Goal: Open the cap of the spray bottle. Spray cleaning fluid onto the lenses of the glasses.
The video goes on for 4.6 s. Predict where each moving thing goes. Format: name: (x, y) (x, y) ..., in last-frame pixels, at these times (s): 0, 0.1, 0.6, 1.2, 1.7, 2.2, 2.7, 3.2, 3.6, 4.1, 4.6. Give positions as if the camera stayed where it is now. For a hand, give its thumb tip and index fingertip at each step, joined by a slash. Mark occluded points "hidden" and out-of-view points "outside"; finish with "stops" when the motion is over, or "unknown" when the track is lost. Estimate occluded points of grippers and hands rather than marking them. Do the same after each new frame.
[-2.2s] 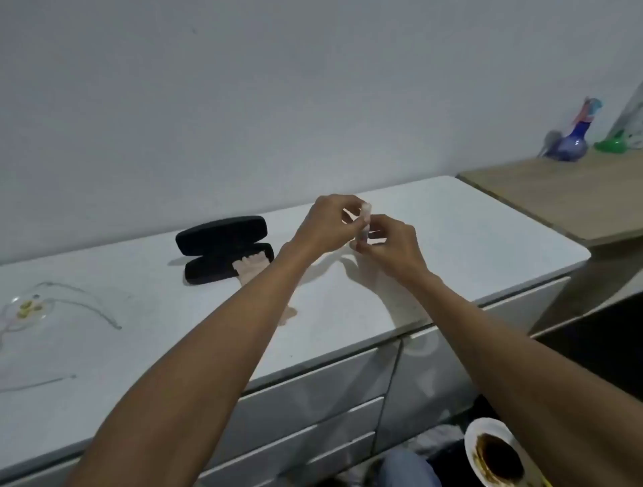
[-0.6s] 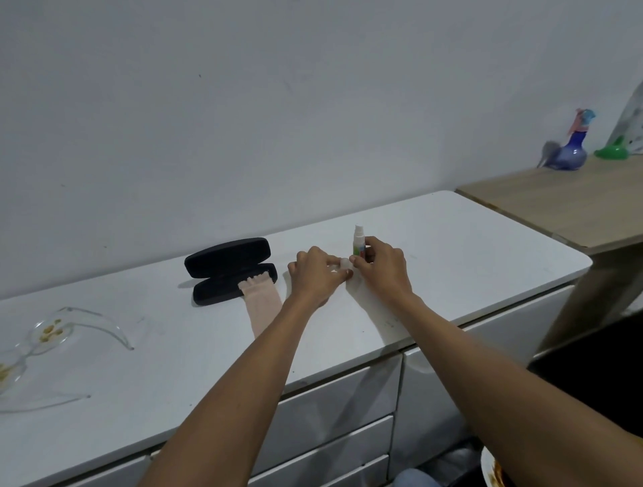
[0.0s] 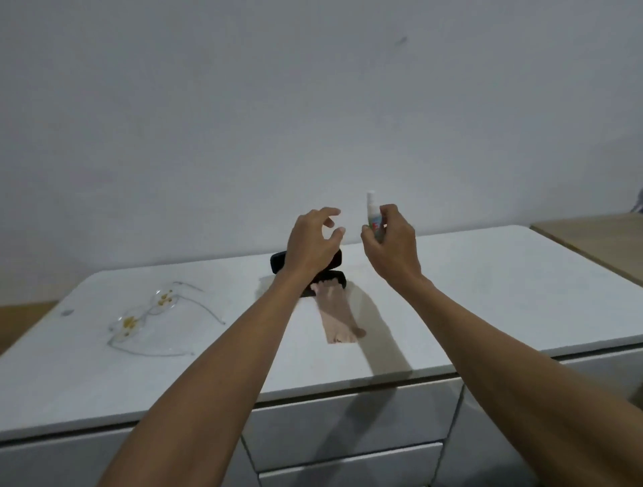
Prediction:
small white spray bottle: (374, 213) (341, 211) (215, 262) (220, 266) (215, 286) (207, 273) (198, 269) (179, 266) (224, 246) (224, 248) (222, 253)
clear-framed glasses: (147, 313) (147, 313) (147, 313) (150, 307) (162, 275) (179, 257) (181, 255) (174, 258) (166, 248) (176, 235) (186, 234)
left hand: (341, 228)/(339, 213) (308, 227)/(306, 212) (115, 318)/(140, 294) (117, 324)/(120, 317) (117, 289)/(116, 284) (128, 268)/(125, 262) (132, 264)/(127, 259) (124, 268)/(121, 263) (109, 262)/(104, 258) (118, 248)/(114, 245) (128, 246)/(123, 243)
right hand: (369, 227)/(375, 224) (338, 225)/(342, 207) (224, 269)/(209, 236) (221, 268)/(211, 244) (213, 283)/(200, 260) (202, 260)/(194, 236) (195, 257)/(189, 231) (185, 263)/(179, 247) (231, 240)/(227, 230) (230, 232)/(219, 219) (226, 236)/(215, 230)

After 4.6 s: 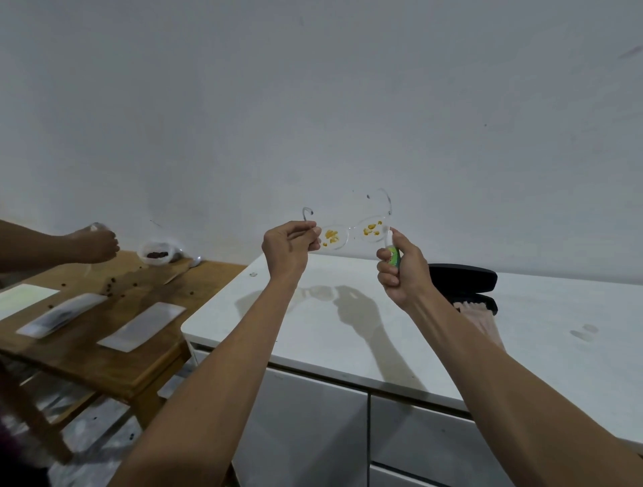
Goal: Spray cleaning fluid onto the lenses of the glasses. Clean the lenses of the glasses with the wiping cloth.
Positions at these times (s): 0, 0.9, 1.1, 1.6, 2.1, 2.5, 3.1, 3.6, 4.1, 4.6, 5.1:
small white spray bottle: (393, 252) (418, 267) (489, 265) (637, 324) (636, 335) stops
clear-framed glasses: (353, 231) (360, 236) (377, 240) (413, 256) (415, 259) (401, 261) (385, 262) (386, 261) (406, 260) stops
peach wiping cloth: (483, 323) (483, 323) (483, 323) (483, 323) (483, 323) (483, 323) (478, 324) (437, 289) (425, 268) (414, 269) (428, 257)
left hand: (317, 233)/(313, 230) (327, 241)/(324, 238) (345, 243)/(343, 240) (379, 253)/(379, 250) (381, 257)/(379, 253) (367, 258)/(366, 254) (353, 261)/(352, 255) (354, 259)/(353, 255) (370, 259)/(370, 255) stops
right hand: (391, 238)/(383, 231) (419, 254)/(421, 236) (485, 246)/(494, 239) (619, 314)/(638, 304) (629, 317)/outside (504, 310)/(490, 302) (483, 341)/(475, 349) (444, 267)/(437, 267) (437, 252)/(437, 249) (421, 256)/(426, 257) (434, 247)/(440, 247)

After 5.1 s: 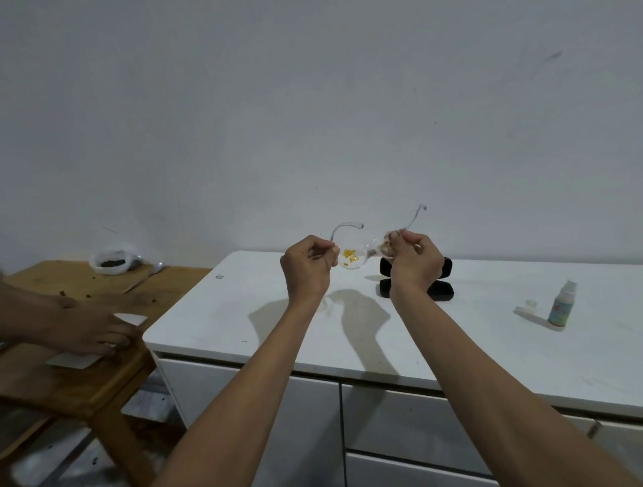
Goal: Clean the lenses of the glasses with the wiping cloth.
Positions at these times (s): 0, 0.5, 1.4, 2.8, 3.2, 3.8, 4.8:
clear-framed glasses: (368, 250) (352, 251) (355, 239) (359, 243) (365, 246) (353, 252) (360, 234)
peach wiping cloth: (386, 246) (360, 254) (367, 234) (368, 240) (382, 243) (365, 267) (341, 255)
left hand: (333, 252)/(333, 251) (320, 251)/(319, 251) (321, 242)/(320, 244) (325, 242)/(323, 250) (329, 247)/(327, 253) (319, 251)/(318, 257) (330, 248)/(329, 255)
right hand: (392, 238)/(398, 238) (366, 246)/(371, 245) (369, 229)/(373, 228) (368, 237)/(373, 234) (384, 238)/(391, 230) (371, 254)/(373, 256) (346, 246)/(350, 244)

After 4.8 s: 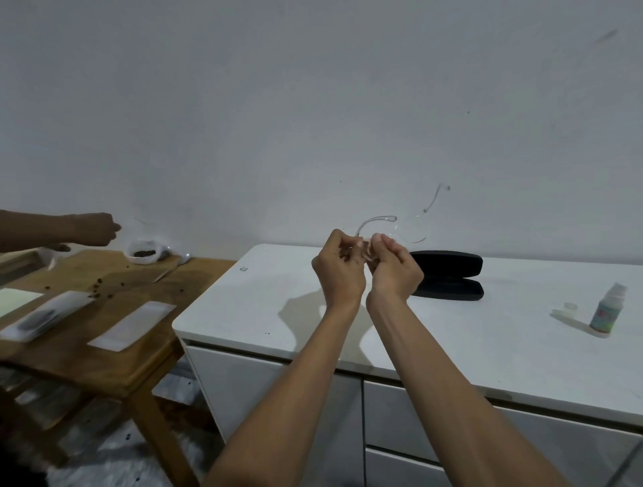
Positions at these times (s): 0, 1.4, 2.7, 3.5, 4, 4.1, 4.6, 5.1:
clear-framed glasses: (387, 230) (379, 238) (380, 226) (373, 236) (371, 229) (371, 236) (350, 242) (301, 266)
peach wiping cloth: (367, 251) (355, 266) (364, 245) (354, 256) (349, 247) (349, 259) (353, 268) (401, 267)
left hand: (356, 244)/(354, 251) (343, 246)/(341, 249) (349, 241)/(346, 245) (340, 246)/(338, 249) (339, 236)/(336, 242) (335, 241)/(333, 244) (317, 250)/(321, 251) (275, 274)/(279, 270)
right hand: (372, 242)/(377, 240) (361, 254)/(358, 254) (376, 240)/(374, 236) (362, 250)/(358, 250) (355, 248)/(348, 245) (354, 258)/(346, 254) (364, 259)/(356, 263) (411, 261)/(407, 258)

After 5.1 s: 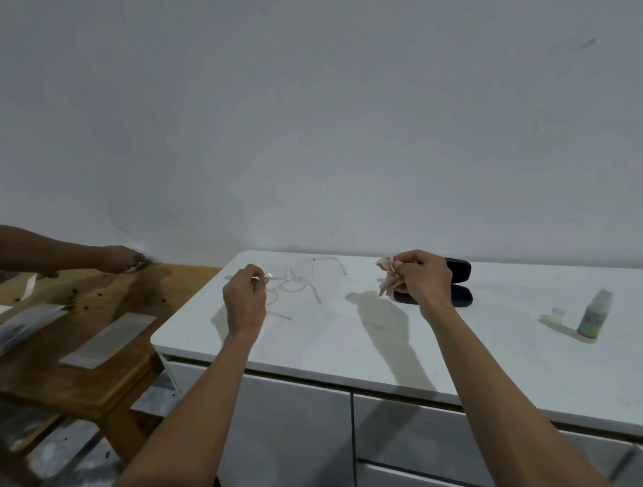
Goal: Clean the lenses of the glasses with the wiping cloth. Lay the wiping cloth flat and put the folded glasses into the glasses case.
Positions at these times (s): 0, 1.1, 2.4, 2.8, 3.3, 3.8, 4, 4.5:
clear-framed glasses: (287, 274) (286, 289) stops
peach wiping cloth: (390, 275) (396, 247) (425, 273) (431, 273) (442, 288) (431, 306) (431, 334) (431, 338)
left hand: (260, 284)/(264, 279) (391, 241)/(383, 245) (403, 233)/(414, 232) (426, 246)/(421, 247) (408, 255)/(400, 258) (392, 297)/(397, 289) (389, 356)/(398, 354) (416, 336)/(402, 316)
right hand: (400, 268)/(396, 266) (396, 229)/(393, 237) (467, 240)/(443, 231) (455, 255)/(456, 243) (470, 255)/(468, 258) (477, 299)/(464, 296) (488, 352)/(470, 351) (452, 332)/(443, 314)

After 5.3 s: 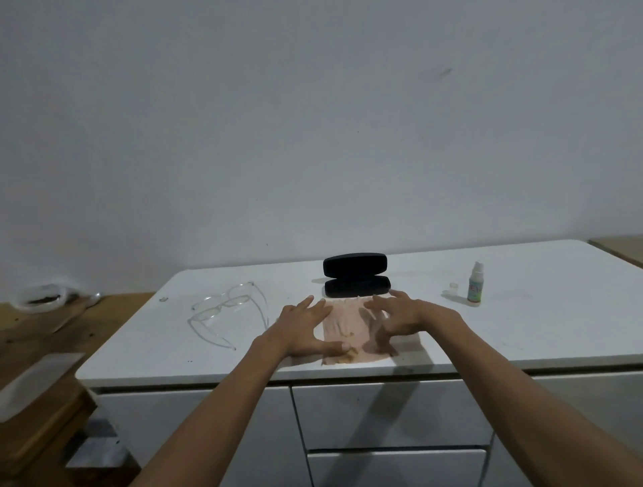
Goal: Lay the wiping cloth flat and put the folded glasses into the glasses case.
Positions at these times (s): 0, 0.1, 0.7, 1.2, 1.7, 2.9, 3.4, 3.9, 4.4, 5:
clear-framed glasses: (223, 302) (223, 302) (223, 302) (223, 302) (234, 305) (356, 320) stops
left hand: (346, 347)/(330, 305) (346, 349)/(328, 307) (299, 314)/(288, 293) (201, 337)/(210, 323) (201, 305)/(205, 300) (315, 310)/(322, 291) (323, 302)/(322, 305) (326, 306)/(323, 306) (299, 310)/(328, 317) (298, 316)/(307, 310)
right hand: (381, 349)/(367, 307) (382, 351)/(369, 311) (319, 321)/(312, 297) (276, 312)/(256, 301) (272, 283)/(266, 283) (394, 287)/(381, 271) (374, 303)/(373, 303) (383, 300)/(378, 302) (393, 306)/(375, 309) (403, 313)/(396, 311)

